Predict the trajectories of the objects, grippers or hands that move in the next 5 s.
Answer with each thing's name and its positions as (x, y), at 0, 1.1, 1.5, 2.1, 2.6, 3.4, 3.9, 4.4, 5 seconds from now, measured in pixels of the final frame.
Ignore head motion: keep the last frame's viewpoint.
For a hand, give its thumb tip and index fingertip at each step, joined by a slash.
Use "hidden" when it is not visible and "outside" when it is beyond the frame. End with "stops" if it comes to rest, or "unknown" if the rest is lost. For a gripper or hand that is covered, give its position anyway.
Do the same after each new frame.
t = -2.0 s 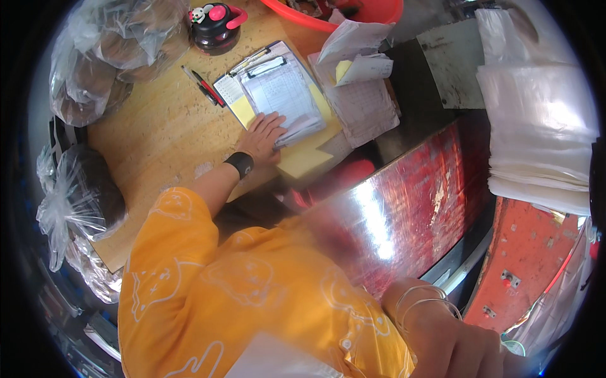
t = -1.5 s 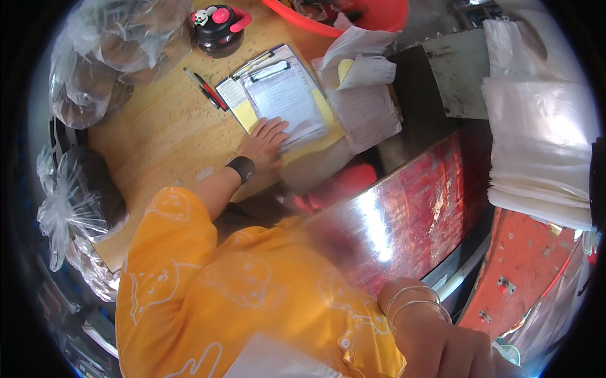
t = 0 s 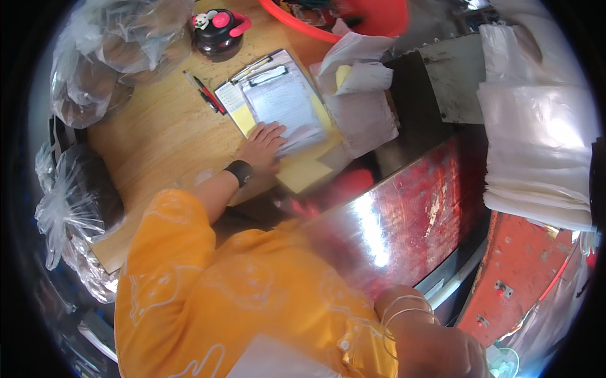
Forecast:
black sheet with cut-outs: hidden (432, 302) (432, 302) (432, 302) (432, 302) (399, 364) outside (411, 350) (425, 320)
left hand: (277, 161)/(284, 139) (272, 157)/(279, 136) (273, 132)/(263, 101) (405, 337)/(418, 338) (418, 343)/(425, 339) outside/(378, 375) outside (418, 344)/(418, 340) (448, 295)/(457, 289)
right hand: outside outside outside outside (394, 357)/(395, 358) outside outside (400, 377)/(405, 377) (422, 350)/(422, 347)

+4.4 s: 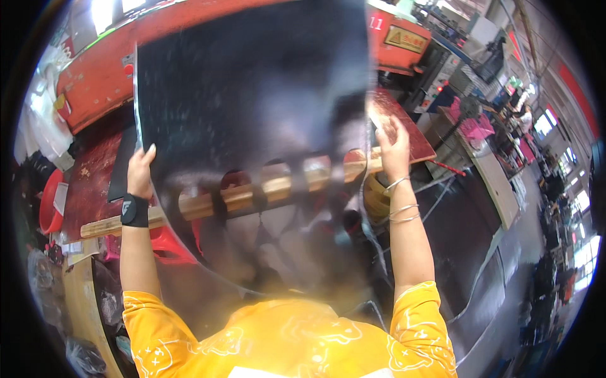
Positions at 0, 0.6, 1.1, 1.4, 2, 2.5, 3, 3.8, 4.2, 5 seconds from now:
black sheet with cut-outs: (254, 132) (249, 120) (273, 117) (243, 115) stops
smartphone: hidden hidden hidden hidden hidden hidden (156, 3) outside (160, 74) (171, 106)
left hand: (154, 146)/(161, 146) (163, 116)/(157, 109) (261, 120)/(261, 106) (234, 124)/(229, 115) (206, 141)/(201, 133) (252, 123)/(244, 118) (197, 46)/(193, 39) outside (160, 83)/(170, 75) (188, 116)/(158, 117)
right hand: (376, 131)/(390, 118) (337, 103)/(341, 105) (416, 100)/(416, 98) (444, 82)/(448, 78) (444, 70)/(452, 65) (403, 74)/(401, 64) (308, 129)/(305, 113) (303, 127)/(304, 113) (311, 123)/(309, 109) (309, 122)/(308, 109)

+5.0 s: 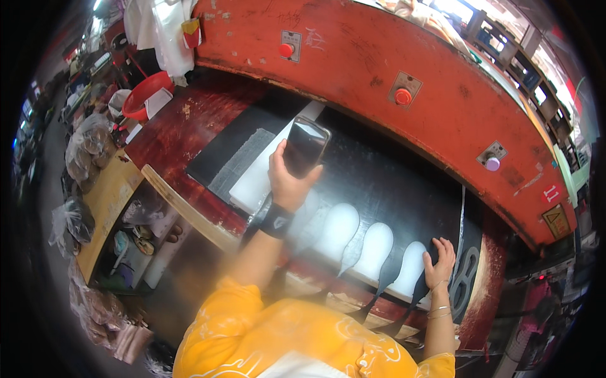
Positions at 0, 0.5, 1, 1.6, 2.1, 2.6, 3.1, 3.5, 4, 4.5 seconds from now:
black sheet with cut-outs: (379, 189) (379, 189) (379, 189) (379, 189) (379, 189) (379, 189) (380, 197) (369, 199) (362, 198) (375, 181)
sole-shaped cutting die: (464, 281) (464, 281) (464, 281) (464, 281) (464, 281) (464, 270) (475, 265) (378, 189) (365, 185) (327, 156)
smartphone: (305, 147) (307, 149) (309, 151) (358, 31) hidden hidden hidden hidden hidden hidden
right hand: (426, 256)/(435, 242) (425, 256)/(435, 242) (426, 256)/(435, 242) (422, 258)/(433, 244) (417, 251)/(429, 239) (453, 288)/(467, 272) (467, 279)/(477, 259) (371, 224)/(378, 192) (344, 221)/(352, 191) (305, 184)/(311, 159)

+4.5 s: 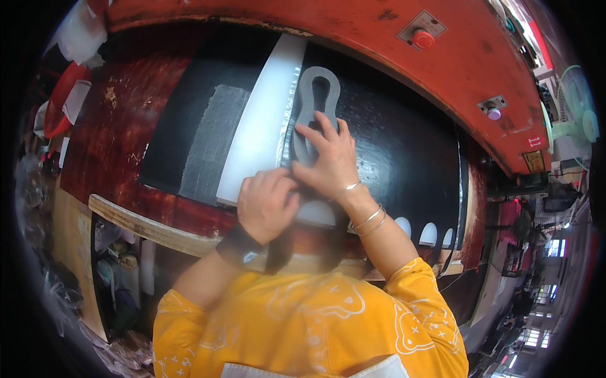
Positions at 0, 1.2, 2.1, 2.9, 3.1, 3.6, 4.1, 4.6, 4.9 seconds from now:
sole-shaped cutting die: (315, 115) (325, 70) hidden (329, 98) (364, 115) (360, 104) (399, 92) stops
red sliding press table with wooden edge: (298, 208) (334, 138) (339, 108) (336, 181) (336, 181) (336, 181) (362, 133) (361, 108) (361, 108)
left hand: (293, 196)/(291, 186) (333, 159)/(332, 146) (342, 128)/(339, 118) (317, 176)/(294, 120) (317, 180)/(300, 131) (317, 168)/(306, 127) (339, 158)/(338, 150) (343, 112)/(340, 101) (344, 110)/(339, 101)
right hand: (300, 163)/(301, 128) (494, 106)/(511, 116) (396, 163)/(402, 153) (326, 145)/(328, 106) (349, 158)/(354, 123) (358, 137)/(372, 105) (496, 104)/(510, 117) (482, 119)/(498, 123) (496, 113)/(509, 120)

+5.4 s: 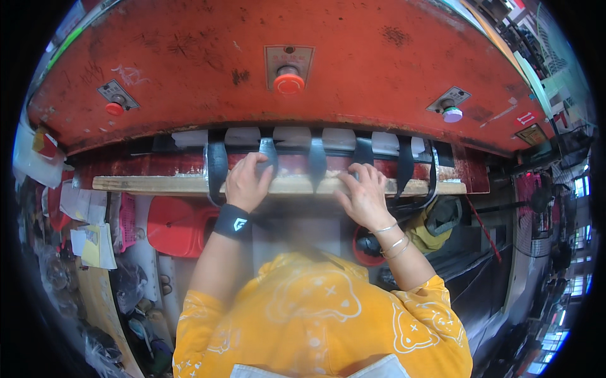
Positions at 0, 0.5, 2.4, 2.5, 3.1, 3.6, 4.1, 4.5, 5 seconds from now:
sole-shaped cutting die: (317, 132) (317, 132) (317, 132) (317, 132) (317, 132) (309, 151) (359, 177) (348, 182) (348, 182)
red sliding press table with wooden edge: (294, 156) (288, 178) (303, 166) (303, 166) (305, 171) (300, 238) (300, 238) (295, 265) (305, 260)
left hand: (268, 169)/(262, 161) (271, 203)/(263, 190) (293, 200)/(285, 199) (294, 195)/(285, 194) (290, 198)/(281, 200) (302, 239)/(284, 195) (295, 260)/(272, 216) (296, 293)/(298, 274) (307, 290)/(305, 281)
right hand: (342, 194)/(343, 178) (340, 212)/(344, 204) (438, 117)/(462, 113) (396, 157)/(410, 139) (349, 216)/(358, 184) (295, 197)/(302, 159) (344, 227)/(350, 192) (383, 198)/(402, 172) (472, 176)/(505, 173)

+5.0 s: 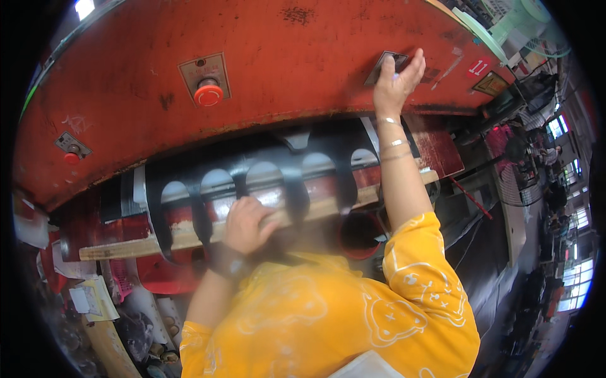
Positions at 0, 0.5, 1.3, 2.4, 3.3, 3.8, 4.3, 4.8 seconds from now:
sole-shaped cutting die: (296, 140) (296, 146) (296, 159) (354, 183) (354, 183) (354, 183) (347, 132) (325, 74)
red sliding press table with wooden edge: (265, 186) (272, 185) (272, 185) (301, 272) (300, 247) (285, 212) (276, 221) (276, 221)
left hand: (275, 223)/(271, 213) (273, 212)/(268, 212) (294, 259)/(286, 235) (298, 306)/(294, 301) (283, 272)/(277, 272) (282, 275)/(277, 276) (254, 156)/(250, 127) (267, 164)/(254, 130)
right hand: (386, 59)/(421, 54) (347, 193)/(353, 181) (291, 206)/(296, 167) (372, 192)/(390, 169) (397, 225)/(397, 223) (402, 217)/(399, 211) (333, 160)/(347, 132) (344, 101)/(332, 76)

